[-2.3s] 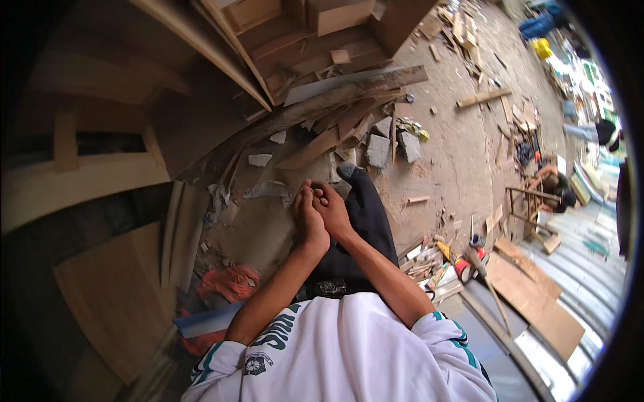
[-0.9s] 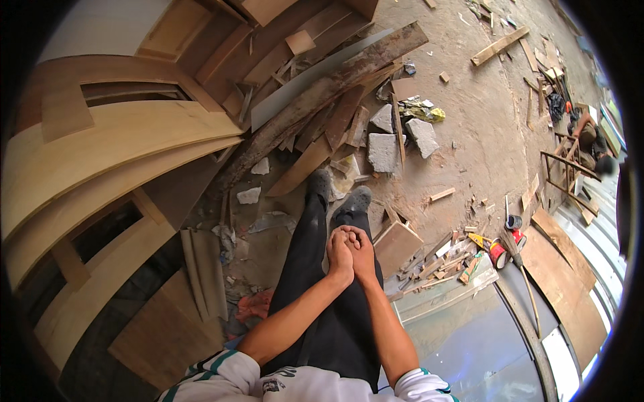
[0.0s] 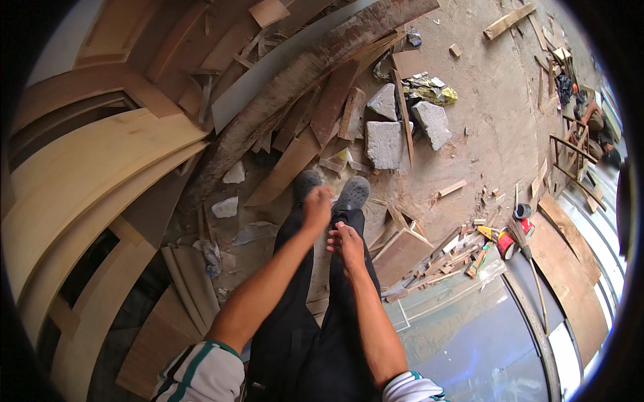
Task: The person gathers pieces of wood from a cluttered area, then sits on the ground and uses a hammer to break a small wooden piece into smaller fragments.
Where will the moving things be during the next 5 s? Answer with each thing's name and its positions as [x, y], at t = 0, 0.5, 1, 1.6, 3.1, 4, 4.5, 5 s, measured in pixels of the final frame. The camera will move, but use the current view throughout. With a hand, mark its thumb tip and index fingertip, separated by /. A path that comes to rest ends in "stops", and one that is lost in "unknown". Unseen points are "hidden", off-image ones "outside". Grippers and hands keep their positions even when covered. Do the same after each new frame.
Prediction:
reddish-brown board with angled end: [333, 103] [333, 103] [333, 103] [339, 93] [342, 176] [399, 149] [394, 146] [380, 147]
short narrow wooden slat: [294, 119] [294, 119] [307, 112] [335, 115] [340, 207] [381, 168] [369, 162] [358, 153]
wide tan board with pointed end: [287, 167] [287, 167] [287, 167] [287, 167] [287, 167] [307, 144] [313, 149] [312, 140]
short pale wood strip: hidden hidden [291, 165] [291, 165] [291, 165] [304, 158] [304, 146] [303, 138]
left hand: [324, 190]/[330, 189] [305, 132]/[289, 117] [304, 133]/[289, 117] [336, 124]/[317, 106] [350, 197]/[334, 195] [308, 163]/[291, 141] [301, 171]/[292, 155] [309, 162]/[296, 147]
right hand: [341, 224]/[334, 228] [346, 216]/[336, 218] [338, 210]/[330, 211] [340, 206]/[332, 208] [363, 188]/[364, 192] [391, 154]/[397, 158] [372, 161]/[375, 166] [359, 159]/[365, 161]

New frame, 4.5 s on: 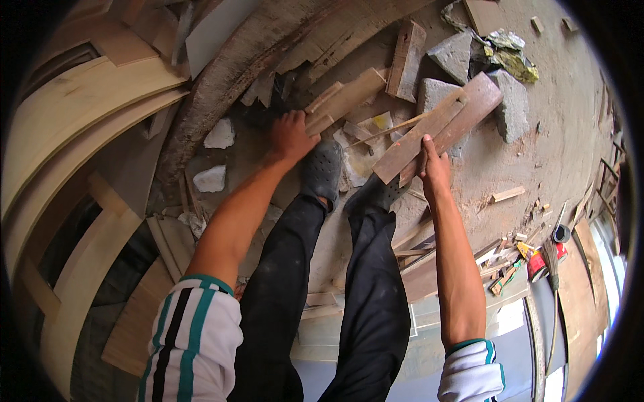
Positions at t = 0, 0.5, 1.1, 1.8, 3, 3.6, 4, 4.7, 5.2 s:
reddish-brown board with angled end: [458, 123] [440, 119] [426, 109] stops
short narrow wooden slat: [419, 138] [406, 122] [389, 87] stops
wide tan board with pointed end: [337, 106] [323, 83] [283, 74] stops
short pale wood strip: [322, 98] [326, 83] [333, 102] stops
long weathered dark plank: [247, 62] [247, 62] [297, 15] outside stops
long grey panel strip: [216, 30] [216, 30] [238, 13] hidden hidden hidden hidden hidden hidden
pair of thin wooden slats: hidden hidden hidden [278, 61] [285, 71] [310, 66] [310, 56] [376, 91] [328, 31]
left hand: [316, 137]/[303, 112] [327, 125]/[309, 99] [269, 63]/[250, 21] [197, 9]/[190, 15] [286, 93]/[264, 80] [320, 110]/[293, 92] [316, 71]/[299, 79] [370, 174]/[351, 150] [296, 88]/[280, 61]
right hand: [426, 137]/[426, 145] [408, 131]/[415, 136] [399, 140]/[407, 135] [388, 142]/[392, 141] [365, 176]/[366, 175] [360, 189]/[361, 188] [363, 172]/[363, 172] [371, 140]/[362, 144] [388, 184]/[382, 183]

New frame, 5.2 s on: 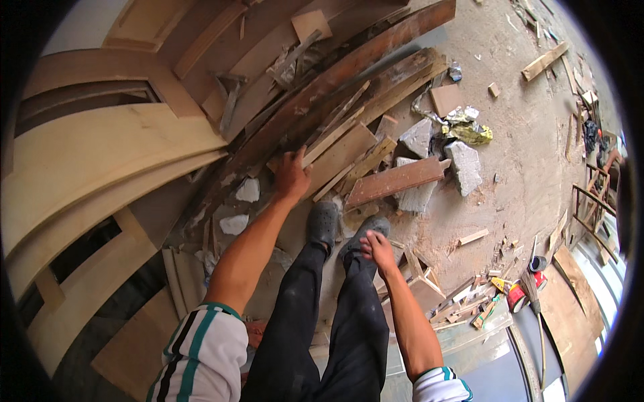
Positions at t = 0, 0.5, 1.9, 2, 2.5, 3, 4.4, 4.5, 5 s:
pair of thin wooden slats: [332, 129] [310, 130] hidden hidden hidden hidden hidden hidden hidden
left hand: [310, 167]/[301, 148] [293, 158]/[280, 145] [561, 276]/[545, 272] [591, 251]/[579, 251] unknown
right hand: [367, 232]/[364, 232] [365, 239]/[364, 239] [577, 299]/[561, 285] [593, 285]/[580, 274] unknown

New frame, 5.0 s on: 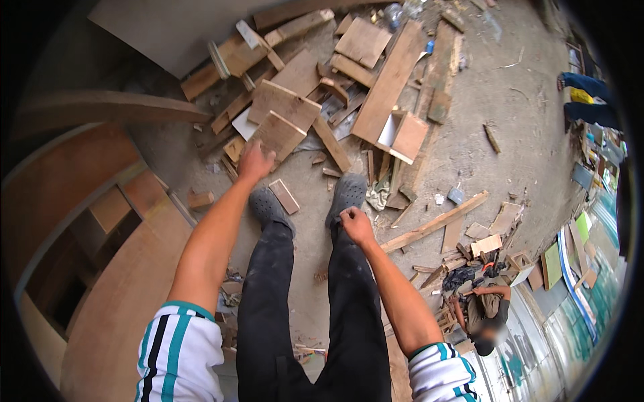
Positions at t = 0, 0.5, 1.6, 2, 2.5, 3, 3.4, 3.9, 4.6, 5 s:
small square wooden board: [275, 139] [294, 151] [289, 157] [284, 153] [283, 157] [285, 157] [290, 157] [297, 160] [281, 147] [281, 147]
short thick wooden block: [331, 144] [331, 144] [334, 135] [331, 166] [314, 173] stops
wide flat wooden plank: [389, 82] [389, 82] [389, 82] [389, 82] [393, 83] [389, 94] [385, 102] [390, 95] stops
long brown wooden beam: [317, 6] [317, 6] [317, 6] [317, 6] [317, 6] [317, 6] [317, 6] [317, 6] [317, 6] outside
left hand: [275, 153]/[260, 140] [292, 164]/[282, 151] [282, 170]/[275, 164] [275, 164]/[261, 157] [286, 173]/[260, 157] [293, 176]/[264, 159] [292, 182]/[272, 166] [292, 180]/[288, 170] [312, 56]/[309, 42] [294, 19]/[284, 4]
right hand: [343, 212]/[344, 215] [361, 173]/[364, 170] [331, 154]/[343, 142] [329, 171]/[336, 165] [373, 123]/[367, 134] [365, 145]/[365, 146] [357, 155]/[354, 159] [345, 163]/[344, 168] [344, 139]/[371, 108] [342, 133]/[368, 107]

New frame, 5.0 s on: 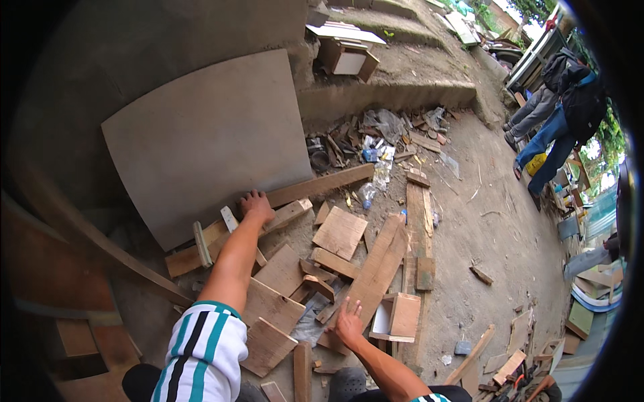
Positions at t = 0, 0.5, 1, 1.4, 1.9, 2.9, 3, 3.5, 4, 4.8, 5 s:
long brown wooden beam: [312, 187] [299, 201] [321, 223] [450, 286] hidden hidden hidden hidden hidden hidden hidden
left hand: [270, 211]/[261, 192] [274, 219]/[262, 195] [287, 229]/[281, 216] [319, 349]/[292, 342] unknown
right hand: [326, 330]/[350, 298] [326, 330]/[349, 299] [325, 330]/[350, 301] [349, 387]/[355, 376] outside unknown

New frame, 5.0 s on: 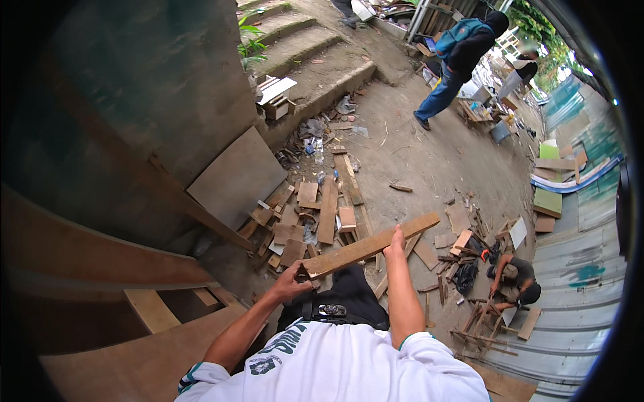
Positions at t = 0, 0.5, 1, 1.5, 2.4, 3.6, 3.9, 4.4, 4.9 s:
long brown wooden beam: [370, 246] [368, 255] [381, 251] [383, 247] [385, 308] [324, 339] [325, 328] [326, 340] [335, 340]
left hand: [313, 285]/[313, 264] [308, 279]/[305, 268] [308, 256]/[307, 272] [315, 294]/[316, 305] [322, 353]/[325, 363] [329, 400]/[321, 394] [342, 387]/[330, 384] [340, 397]/[327, 394] [313, 382]/[318, 379]
right hand: [399, 223]/[393, 229] [396, 235]/[392, 243] [411, 238]/[404, 242] [402, 224]/[394, 227] [400, 288]/[392, 289] [315, 303]/[311, 306] [311, 289]/[308, 292] [312, 302]/[311, 304] [336, 324]/[332, 323]

